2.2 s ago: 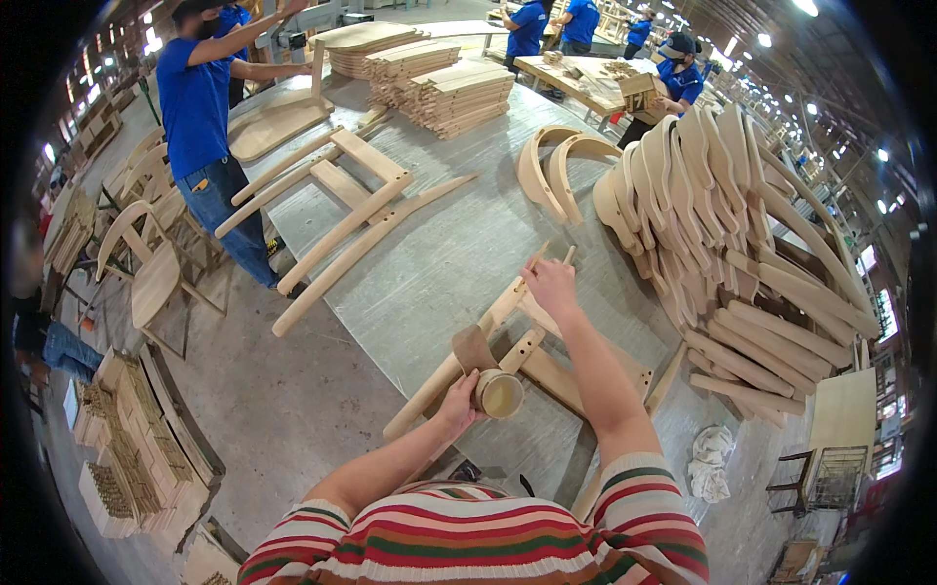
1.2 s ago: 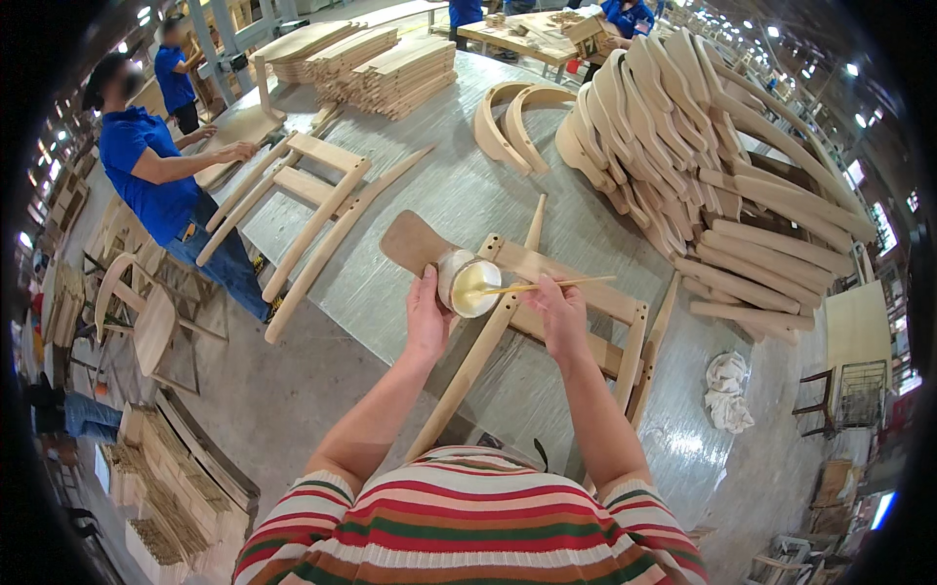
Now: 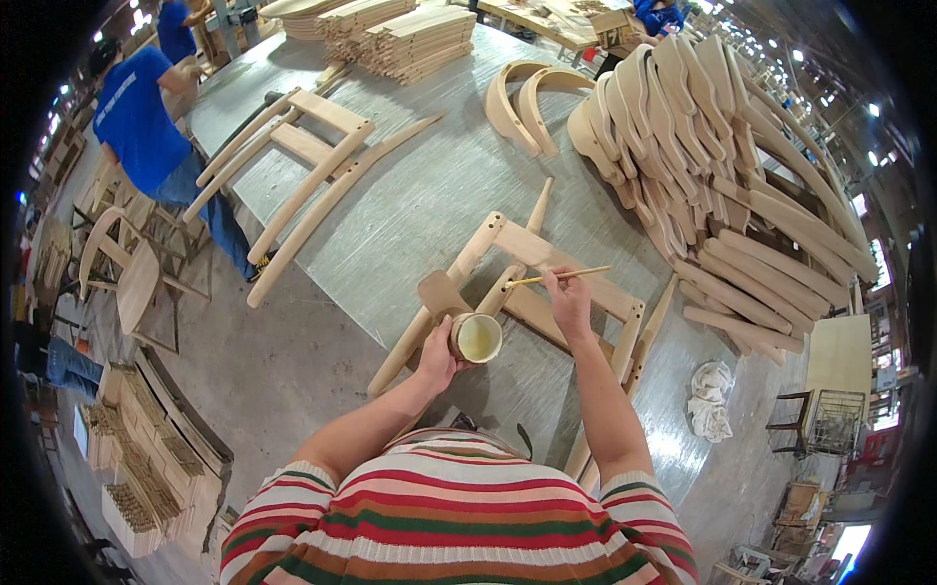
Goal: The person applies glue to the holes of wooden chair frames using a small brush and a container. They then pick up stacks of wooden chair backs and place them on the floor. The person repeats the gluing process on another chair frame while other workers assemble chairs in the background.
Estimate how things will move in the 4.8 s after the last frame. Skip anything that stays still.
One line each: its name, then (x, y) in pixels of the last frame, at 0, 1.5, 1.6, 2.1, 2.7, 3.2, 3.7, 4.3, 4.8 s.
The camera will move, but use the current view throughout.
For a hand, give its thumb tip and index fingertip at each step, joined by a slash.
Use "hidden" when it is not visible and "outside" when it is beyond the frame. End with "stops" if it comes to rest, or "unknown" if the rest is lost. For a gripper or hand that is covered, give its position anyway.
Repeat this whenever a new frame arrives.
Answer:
glue container with brown flap: (473, 336) (473, 336) (476, 337) (486, 317) (577, 353) (596, 351) (609, 325) (589, 351) (584, 352)
thin glue brush: (556, 276) (525, 271) (533, 264) (581, 323) (642, 386) (652, 386) (655, 361) (681, 328) (675, 321)
left hand: (449, 316)/(472, 320) (450, 317)/(468, 318) (450, 316)/(470, 319) (458, 293)/(476, 298) (551, 325)/(563, 324) (578, 329)/(596, 333) (593, 303)/(608, 311) (574, 324)/(585, 334) (569, 327)/(577, 336)
right hand: (548, 272)/(549, 275) (516, 273)/(520, 274) (518, 273)/(522, 273) (559, 322)/(565, 320) (635, 378)/(631, 381) (656, 381)/(651, 382) (660, 359)/(660, 363) (674, 321)/(676, 326) (665, 315)/(670, 321)

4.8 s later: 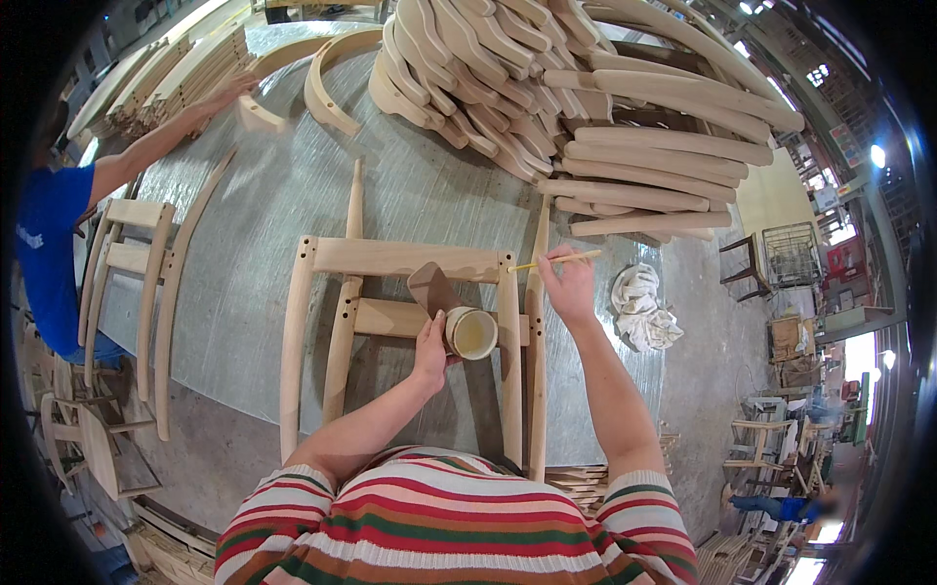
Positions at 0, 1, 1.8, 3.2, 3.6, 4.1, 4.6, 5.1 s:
glue container with brown flap: (468, 332) (467, 335) (467, 335) (509, 291) (515, 297) (520, 301) stops
thin glue brush: (555, 260) (539, 237) (562, 257) (612, 319) (594, 321) (588, 330) stops
left hand: (438, 314)/(454, 317) (440, 316)/(456, 320) (440, 316)/(455, 320) (466, 269)/(476, 256) (477, 275)/(490, 267) (487, 279)/(499, 277) (487, 276)/(498, 277) (490, 282)/(502, 284)
right hand: (540, 259)/(549, 262) (526, 243)/(531, 244) (549, 254)/(553, 257) (589, 309)/(587, 311) (602, 317)/(601, 318) (589, 322)/(588, 329) (583, 322)/(583, 328) (583, 326)/(583, 333)

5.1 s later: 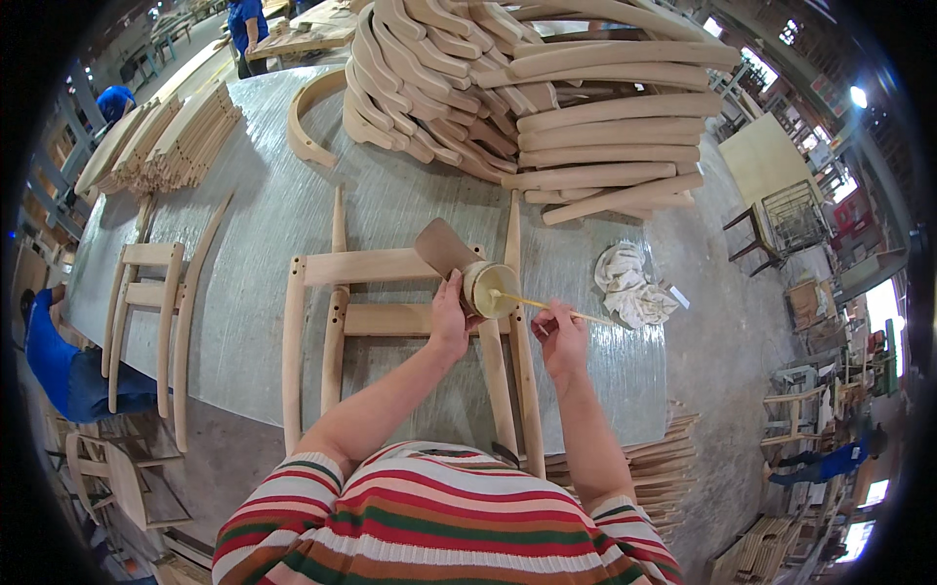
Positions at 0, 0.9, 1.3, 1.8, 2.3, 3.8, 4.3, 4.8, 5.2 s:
glue container with brown flap: (488, 288) (464, 310) (433, 317) (431, 318) (432, 318) (433, 319) (497, 305) (634, 327) (626, 326)
thin glue brush: (559, 310) (591, 309) (564, 306) (557, 299) (541, 294) (543, 299) (603, 341) (636, 478) (632, 381)
left hand: (455, 272)/(469, 274) (435, 297)/(458, 298) (405, 308)/(431, 307) (406, 307)/(430, 306) (406, 308)/(432, 308) (406, 306)/(430, 307) (458, 289)/(478, 289) (615, 308)/(615, 312) (520, 346)/(523, 344)
right hand: (554, 303)/(556, 310) (579, 305)/(583, 308) (548, 307)/(556, 307) (545, 300)/(553, 300) (535, 295)/(541, 296) (535, 306)/(542, 307) (595, 346)/(594, 342) (640, 490)/(638, 482) (641, 409)/(637, 398)

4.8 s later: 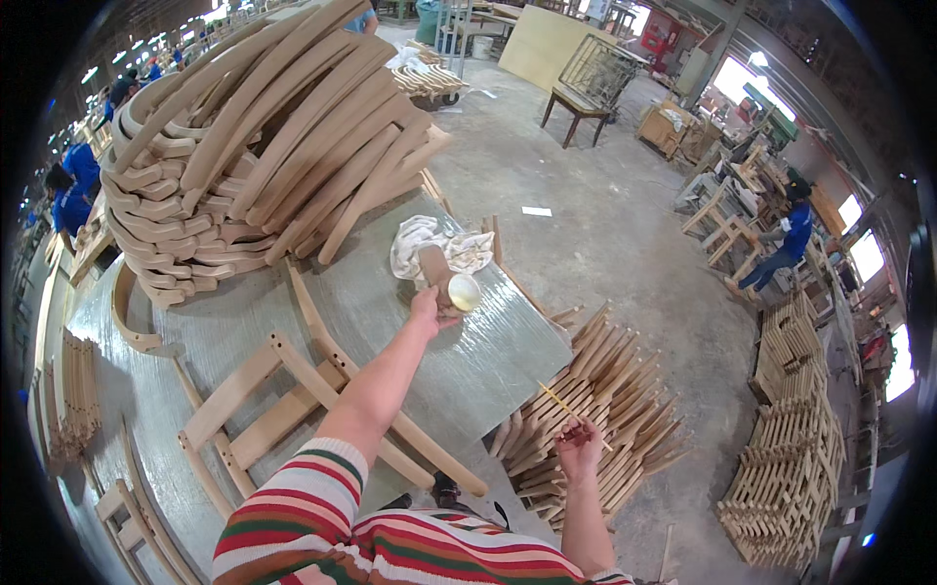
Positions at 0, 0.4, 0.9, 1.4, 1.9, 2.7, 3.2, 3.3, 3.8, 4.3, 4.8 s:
thin glue brush: (574, 415) (497, 339) (481, 343) (481, 343) (481, 343) (481, 343) (481, 343) (481, 343) (481, 343) (481, 343) hidden
wooden chair frame: (300, 405) (300, 405) (279, 416) (281, 411) (274, 425) (175, 503) stops
wooden chair frame: (135, 532) (135, 532) (135, 532) (135, 532) (131, 528) (114, 533) stops
left hand: (440, 287)/(446, 289) (367, 383)/(372, 378) (271, 552)/(266, 549) (233, 580)/(223, 584) outside unknown
right hand: (589, 421)/(581, 416) (529, 354)/(518, 348) (427, 409)/(423, 397) (415, 425)/(407, 384) (406, 457)/(397, 421) (273, 538)/(260, 508) (375, 465)/(366, 435) (388, 444)/(381, 414) (362, 421)/(357, 396) (149, 167)/(154, 156) (125, 124)/(132, 112)

